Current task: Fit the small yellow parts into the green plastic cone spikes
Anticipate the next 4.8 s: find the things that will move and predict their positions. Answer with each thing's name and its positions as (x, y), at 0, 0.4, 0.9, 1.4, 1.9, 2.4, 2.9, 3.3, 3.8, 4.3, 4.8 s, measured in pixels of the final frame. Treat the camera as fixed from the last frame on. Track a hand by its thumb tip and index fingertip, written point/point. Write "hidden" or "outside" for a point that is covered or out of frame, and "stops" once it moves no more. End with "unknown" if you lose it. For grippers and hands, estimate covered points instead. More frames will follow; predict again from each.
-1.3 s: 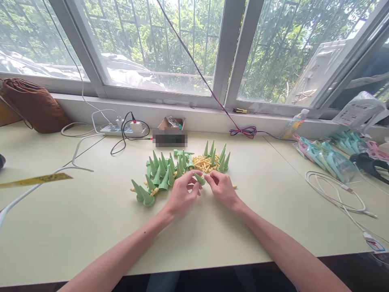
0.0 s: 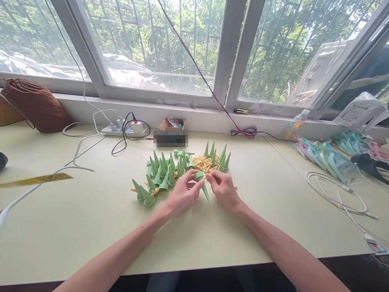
left hand: (207, 180)/(203, 175) (207, 183)/(203, 175) (205, 184)/(202, 176) (205, 185)/(202, 176) (202, 186)/(202, 181) (202, 175)/(200, 180) (202, 175)/(203, 187) (207, 180)/(200, 188) (208, 183)/(203, 188) (202, 172)/(203, 191) (203, 176)/(205, 191)

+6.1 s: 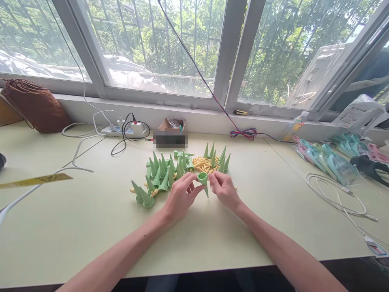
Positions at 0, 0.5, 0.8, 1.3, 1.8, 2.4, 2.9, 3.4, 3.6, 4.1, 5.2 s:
left hand: (204, 185)/(200, 185) (202, 185)/(203, 184) (201, 185)/(204, 183) (201, 179)/(200, 178) (201, 175)/(204, 190) (205, 184)/(198, 191) (204, 186)/(200, 189) (204, 181)/(201, 181) (199, 173)/(201, 187) (203, 177)/(204, 195) (204, 184)/(205, 180)

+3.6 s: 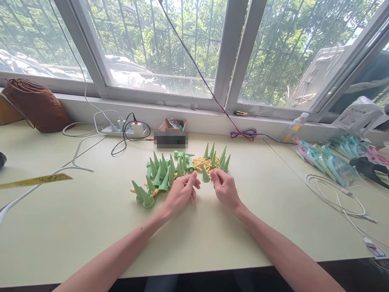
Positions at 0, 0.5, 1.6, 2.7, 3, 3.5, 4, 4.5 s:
green plastic cone spike: (205, 175) (203, 182) (202, 180) (204, 184) (203, 180) (202, 182) (204, 177) (204, 182)
left hand: (199, 173)/(201, 187) (203, 177)/(204, 195) (204, 185)/(205, 181) (203, 180)/(206, 190) (207, 189)/(203, 190) (205, 187)/(203, 188) (202, 176)/(203, 190) (204, 180)/(203, 193)

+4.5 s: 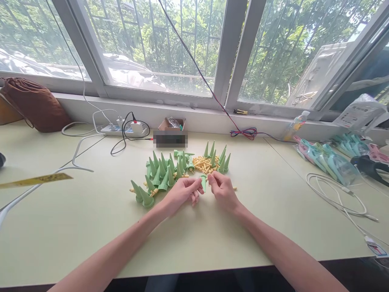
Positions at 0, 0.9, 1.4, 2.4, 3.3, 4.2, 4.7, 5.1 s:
green plastic cone spike: (204, 182) (204, 185) (203, 186) (203, 189) (202, 186) (198, 190) (197, 186) (197, 184)
small yellow plastic peg: hidden (207, 177) hidden hidden hidden (203, 187) (202, 183) hidden
left hand: (204, 179)/(203, 193) (205, 186)/(200, 187) (208, 186)/(201, 189) (208, 187)/(205, 187) (206, 184)/(204, 175) (202, 182)/(202, 180) (206, 191)/(199, 204) (205, 194)/(211, 197)
right hand: (208, 174)/(214, 187) (208, 175)/(213, 188) (201, 181)/(211, 192) (202, 180)/(208, 195) (204, 178)/(210, 194) (212, 169)/(214, 180) (212, 174)/(209, 174) (212, 177)/(202, 171)

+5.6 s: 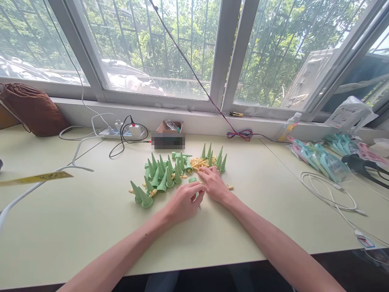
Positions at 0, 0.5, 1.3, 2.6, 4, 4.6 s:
green plastic cone spike: (194, 185) (196, 194) (196, 192) (195, 190) (193, 188) (193, 187)
small yellow plastic peg: hidden hidden (205, 170) (207, 173) (202, 180) (201, 180)
left hand: (202, 192)/(207, 195) (198, 188)/(203, 191) (197, 187)/(201, 182) stops
right hand: (201, 181)/(195, 174) (202, 178)/(199, 181) (207, 172)/(201, 172) (207, 172)/(205, 172) (201, 178)/(201, 180) (201, 179)/(199, 182)

